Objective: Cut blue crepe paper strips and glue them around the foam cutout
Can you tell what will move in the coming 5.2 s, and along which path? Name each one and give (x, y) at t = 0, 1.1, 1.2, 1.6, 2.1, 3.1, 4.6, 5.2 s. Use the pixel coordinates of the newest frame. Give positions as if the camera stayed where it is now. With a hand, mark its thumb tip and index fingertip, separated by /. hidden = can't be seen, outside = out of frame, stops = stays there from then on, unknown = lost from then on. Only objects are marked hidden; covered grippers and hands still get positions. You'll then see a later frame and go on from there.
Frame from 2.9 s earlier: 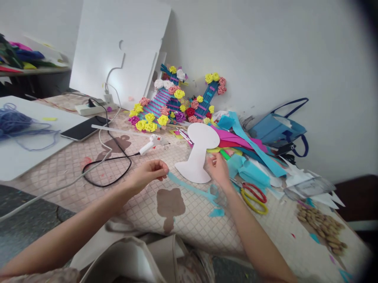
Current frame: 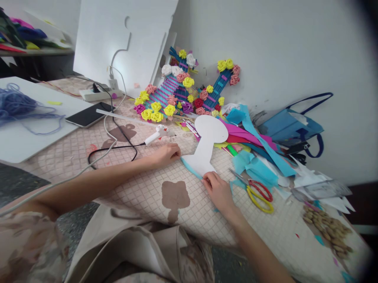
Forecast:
narrow blue crepe paper strip: (192, 171) (194, 170) (194, 170) (195, 170) (194, 170) (195, 170) (205, 177) (206, 177)
left hand: (178, 157)/(178, 159) (178, 157)/(179, 158) (176, 157)/(179, 158) (182, 163)/(188, 156) (188, 168)/(191, 165) (187, 165)/(191, 161) (188, 164)/(190, 155) (190, 164)/(194, 158)
right hand: (204, 181)/(203, 182) (208, 179)/(208, 176) (208, 179)/(207, 176) (204, 177)/(205, 176) (202, 176)/(200, 178) (204, 175)/(202, 168) unknown

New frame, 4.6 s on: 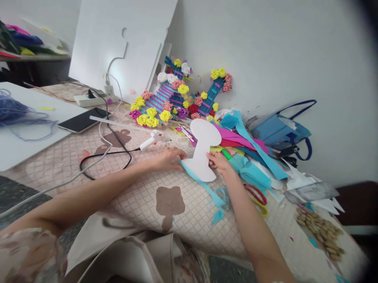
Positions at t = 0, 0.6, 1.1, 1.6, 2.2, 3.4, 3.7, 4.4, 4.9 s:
white foam cutout: (201, 150) (200, 150) (200, 150) (199, 150) (198, 149) (194, 147) (194, 148) (199, 137) (202, 131)
narrow blue crepe paper strip: (200, 182) (200, 183) (201, 182) (202, 184) (202, 182) (199, 178) (199, 179) (207, 159) (201, 150)
left hand: (183, 169)/(185, 160) (184, 169)/(188, 163) (185, 167)/(190, 163) (188, 172)/(190, 162) (190, 174)/(189, 160) (183, 171)/(189, 158) (181, 174)/(189, 158) (188, 151)/(192, 150) (197, 146)/(200, 145)

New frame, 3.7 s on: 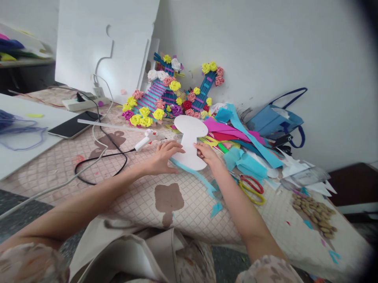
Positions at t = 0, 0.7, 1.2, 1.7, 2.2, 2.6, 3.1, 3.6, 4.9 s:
white foam cutout: (190, 144) (193, 133) (195, 126) (194, 128) (194, 127) (194, 127) (194, 129) stops
narrow blue crepe paper strip: (196, 174) (201, 154) (195, 145) (193, 147) (194, 148) (194, 148) (196, 147) stops
left hand: (178, 171)/(184, 155) (183, 147)/(186, 146) (190, 141)/(193, 141) (190, 143)/(192, 143) (190, 143)/(192, 144) (189, 142)/(192, 143) (188, 141)/(192, 141) stops
right hand: (191, 145)/(197, 147) (213, 135)/(210, 137) (200, 146)/(204, 150) (198, 151)/(199, 146) (197, 151)/(200, 156) (198, 153)/(201, 158) (204, 153)/(207, 157) (205, 154)/(209, 158) (213, 152)/(216, 151)

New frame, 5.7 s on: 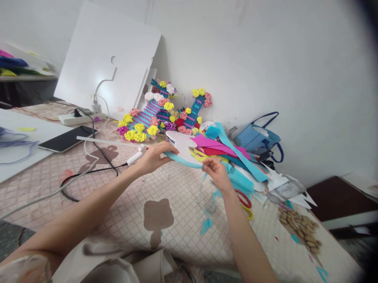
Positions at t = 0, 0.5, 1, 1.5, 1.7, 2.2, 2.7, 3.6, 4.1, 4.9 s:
white foam cutout: (184, 148) (183, 147) (188, 151) (184, 152) (184, 152) (183, 153) (179, 156) stops
narrow blue crepe paper strip: (188, 164) (187, 161) (187, 167) (184, 169) (184, 167) (179, 169) (171, 179) (173, 186) (167, 183) (172, 166)
left hand: (175, 157)/(178, 154) (174, 156)/(176, 152) (174, 159)/(177, 155) (167, 171)/(171, 148) (162, 168)/(162, 147) (153, 157)/(155, 162) (154, 154)/(157, 155) (154, 155)/(157, 158) (155, 157)/(157, 159) (156, 158)/(158, 159)
right hand: (203, 167)/(204, 163) (205, 164)/(204, 159) (194, 173)/(194, 158) (195, 168)/(191, 160) (196, 168)/(192, 160) (191, 171)/(189, 160) (184, 190)/(185, 164) (189, 176)/(189, 181) (173, 208)/(166, 201) (193, 157)/(187, 153)

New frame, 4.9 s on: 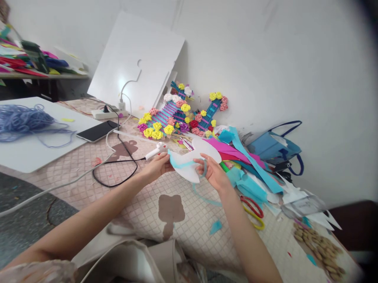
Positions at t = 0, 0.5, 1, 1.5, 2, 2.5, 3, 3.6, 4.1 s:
narrow blue crepe paper strip: (187, 165) (188, 165) (188, 163) (187, 159) (182, 154) stops
white hot glue gun: (154, 153) (154, 153) (154, 150) (154, 145) (143, 159) (151, 161) (154, 161) (156, 164) (162, 168)
left hand: (173, 155)/(174, 157) (173, 155)/(174, 157) (157, 155)/(154, 151) (154, 155)/(151, 154) (142, 174)/(145, 172) (148, 175)/(141, 181) (149, 173)/(141, 180) (152, 176)/(144, 184) (157, 181)/(149, 189)
right hand: (209, 158)/(203, 154) (198, 171)/(197, 159) (200, 168)/(197, 156) (199, 164)/(196, 154) (197, 162)/(193, 152) stops

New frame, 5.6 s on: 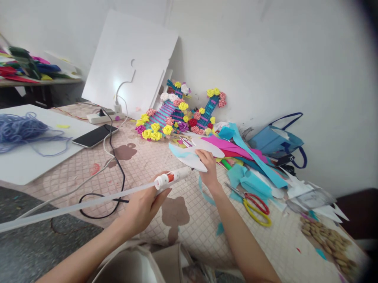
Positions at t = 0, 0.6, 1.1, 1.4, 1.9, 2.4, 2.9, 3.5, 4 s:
white hot glue gun: (171, 178) (164, 175) (164, 175) (166, 176) (176, 180) (188, 185) (192, 185) (183, 186) (173, 182)
left hand: (167, 191)/(161, 197) (161, 187)/(154, 198) (161, 188)/(162, 179) (162, 188)/(162, 183) (172, 194)/(173, 185) (183, 195)/(185, 182) (187, 195)/(189, 182) (178, 195)/(181, 181) (169, 194)/(171, 179)

